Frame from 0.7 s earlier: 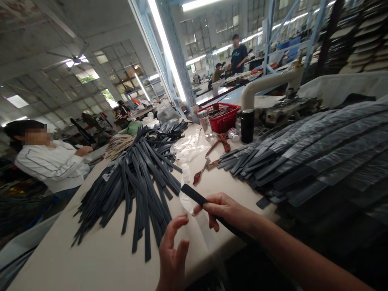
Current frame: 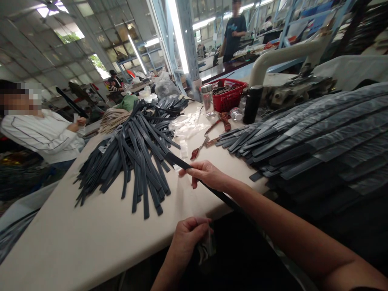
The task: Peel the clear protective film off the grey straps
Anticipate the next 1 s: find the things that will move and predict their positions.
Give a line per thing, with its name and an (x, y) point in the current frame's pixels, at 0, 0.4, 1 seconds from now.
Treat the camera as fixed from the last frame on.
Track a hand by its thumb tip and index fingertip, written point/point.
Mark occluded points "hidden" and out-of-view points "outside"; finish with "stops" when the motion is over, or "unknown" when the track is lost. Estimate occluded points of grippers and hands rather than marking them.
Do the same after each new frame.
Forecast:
clear plastic film sleeve: (189, 198) (187, 198) (165, 179)
left hand: (210, 223)/(211, 222) (216, 235)/(220, 237) (193, 196)/(196, 202)
right hand: (185, 170)/(180, 175) (183, 172)/(179, 177) (224, 198)/(229, 216)

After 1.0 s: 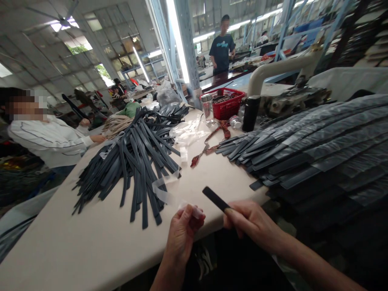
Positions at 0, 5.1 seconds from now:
grey strap: (223, 206) outside
clear plastic film sleeve: (165, 188) outside
left hand: (192, 205)/(195, 211) outside
right hand: (224, 207)/(229, 226) outside

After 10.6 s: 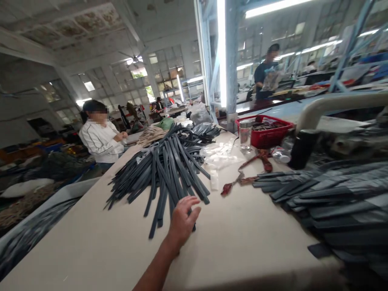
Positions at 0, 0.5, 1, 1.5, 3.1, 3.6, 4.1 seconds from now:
grey strap: hidden hidden (272, 258) (229, 258) (238, 236) outside outside
clear plastic film sleeve: (214, 178) (215, 180) (204, 203) outside hidden outside outside
left hand: (197, 207)/(199, 203) (213, 176)/(209, 179) (204, 217)/(203, 216) (205, 274)/(217, 282) unknown

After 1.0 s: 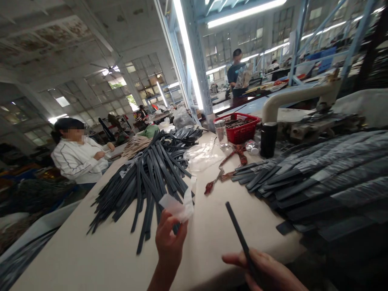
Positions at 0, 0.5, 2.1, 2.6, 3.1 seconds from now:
grey strap: (244, 245) (205, 255) (212, 232) outside outside
clear plastic film sleeve: (179, 207) outside hidden outside outside
left hand: (184, 220)/(183, 220) (186, 276)/(196, 281) unknown
right hand: (242, 246)/(222, 255) (198, 250)/(192, 261) (204, 224)/(202, 238) outside outside

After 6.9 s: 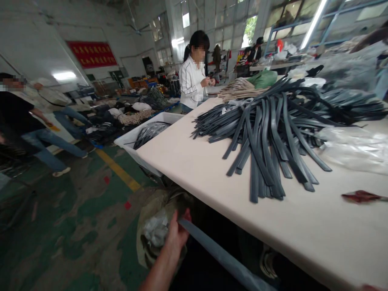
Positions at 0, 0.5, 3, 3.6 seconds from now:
grey strap: (227, 260) (199, 244) hidden hidden
clear plastic film sleeve: (227, 260) (199, 254) hidden hidden
left hand: (181, 210)/(185, 208) (198, 202)/(201, 197) unknown

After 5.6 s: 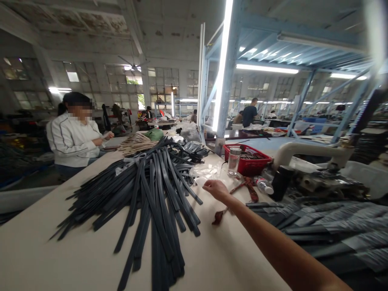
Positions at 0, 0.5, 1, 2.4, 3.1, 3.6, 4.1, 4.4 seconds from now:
clear plastic film sleeve: (201, 183) (209, 233) (228, 273) hidden hidden hidden hidden hidden
grey strap: hidden hidden hidden hidden hidden (115, 284) (130, 281) (133, 279)
right hand: (202, 186)/(203, 185) (198, 216)/(202, 220) (201, 182)/(204, 187) (129, 262)/(109, 264) unknown

